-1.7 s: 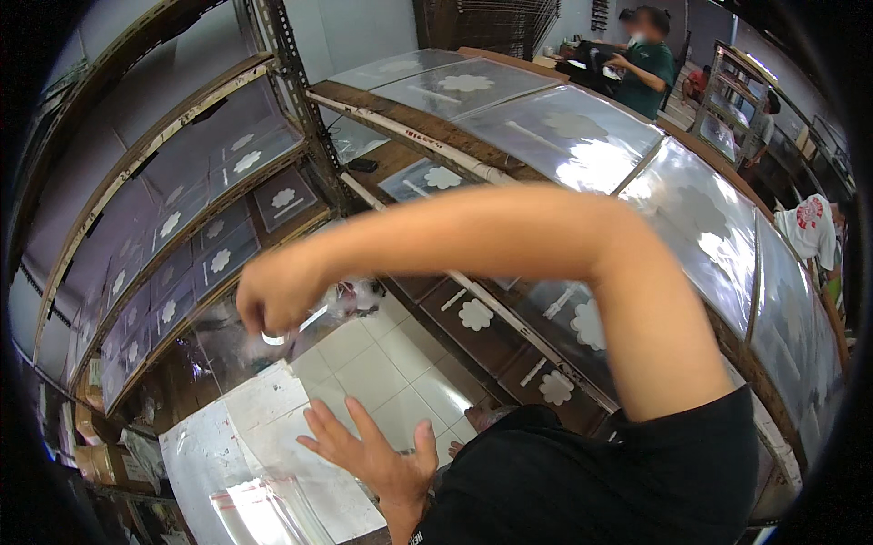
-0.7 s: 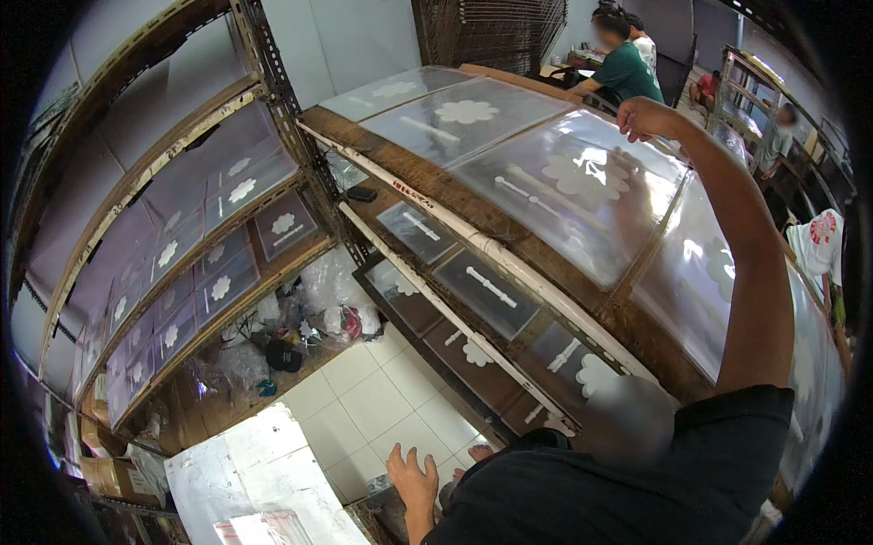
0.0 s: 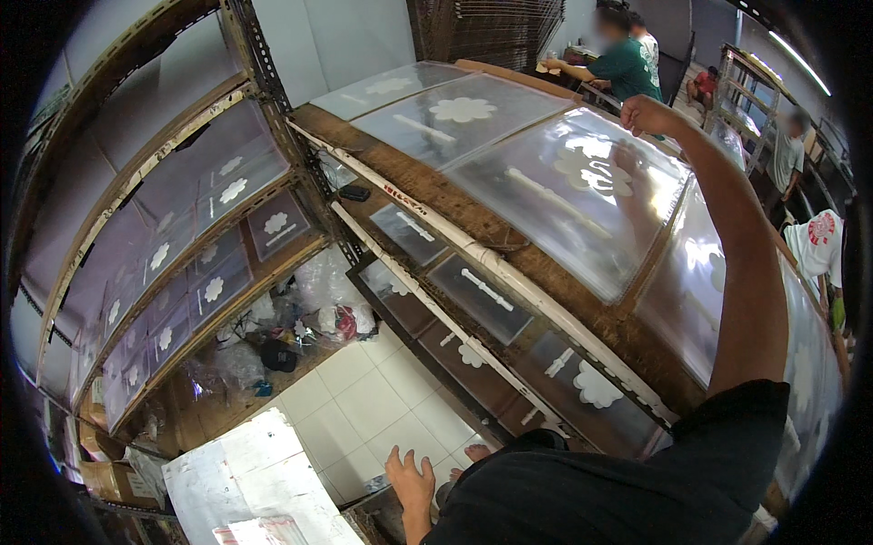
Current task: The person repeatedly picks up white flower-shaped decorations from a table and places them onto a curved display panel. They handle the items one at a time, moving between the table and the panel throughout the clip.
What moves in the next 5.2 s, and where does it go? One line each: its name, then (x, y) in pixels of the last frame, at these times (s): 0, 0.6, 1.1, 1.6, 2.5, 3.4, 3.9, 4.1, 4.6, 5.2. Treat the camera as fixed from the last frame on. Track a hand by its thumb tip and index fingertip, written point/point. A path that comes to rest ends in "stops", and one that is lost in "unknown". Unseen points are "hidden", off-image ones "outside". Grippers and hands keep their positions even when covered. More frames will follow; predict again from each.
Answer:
clear plastic bag with white flower print: hidden hidden hidden outside outside outside (359, 496) outside (701, 295) (706, 288)
left hand: (426, 461)/(411, 453) (434, 465)/(420, 456) (434, 507)/(417, 499) outside outside outside outside outside (461, 520)/(445, 501) (630, 290)/(623, 254)
right hand: (633, 125)/(625, 125) (606, 83)/(608, 84) (289, 292)/(268, 289) (313, 514)/(300, 511) (510, 453)/(508, 452) outside/(350, 543) (350, 495)/(316, 480) (505, 371)/(456, 338) (760, 220)/(750, 215) (745, 208)/(741, 206)

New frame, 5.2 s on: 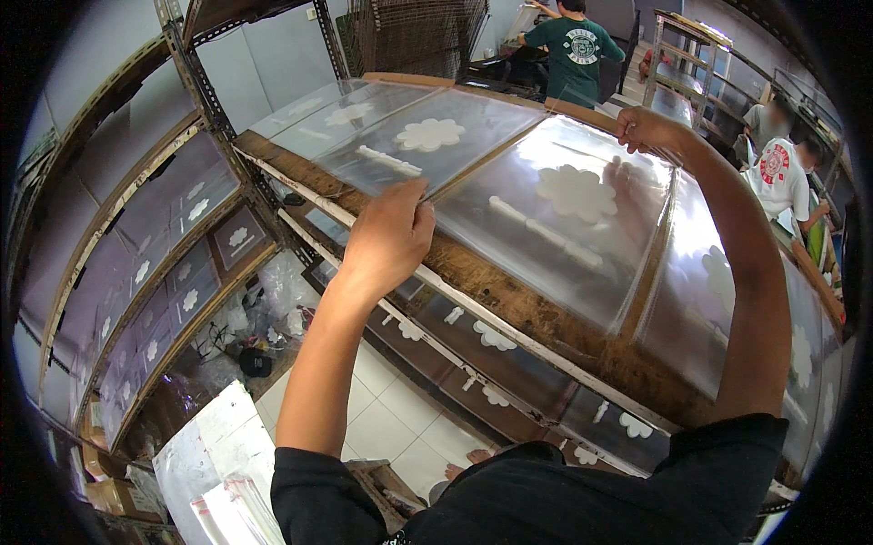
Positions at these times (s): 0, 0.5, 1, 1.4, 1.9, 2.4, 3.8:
left hand: (424, 205)/(421, 182) (430, 211)/(428, 186) (425, 217)/(419, 197) (357, 368)/(351, 349) (393, 524)/(378, 521) outside (371, 525)/(352, 514)
right hand: (626, 139)/(622, 138) (618, 140)/(610, 140) (614, 137)/(601, 133) (588, 108)/(586, 107) (260, 315)/(243, 324) (349, 499)/(342, 497) (331, 490)/(323, 485)

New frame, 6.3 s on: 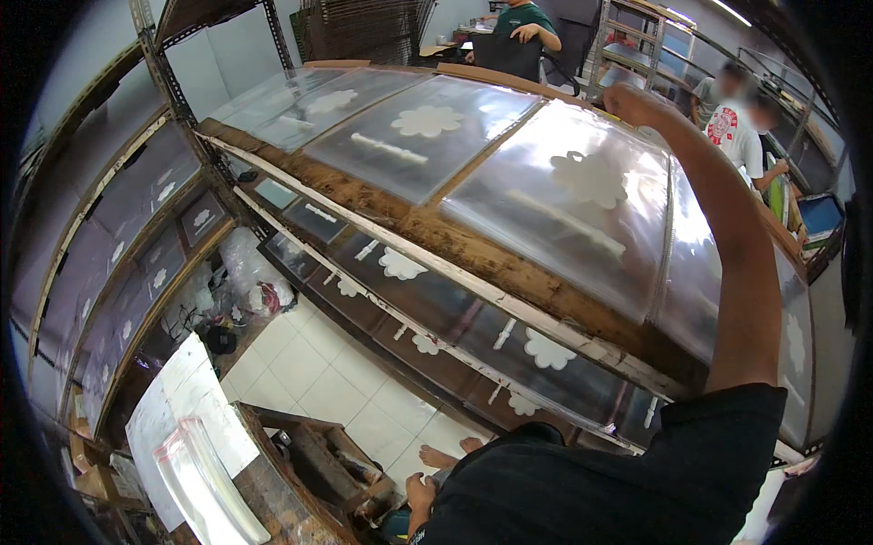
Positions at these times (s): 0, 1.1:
left hand: (428, 478)/(421, 475) (310, 484)/(286, 485)
right hand: (612, 108)/(613, 111) (202, 435)/(223, 450)

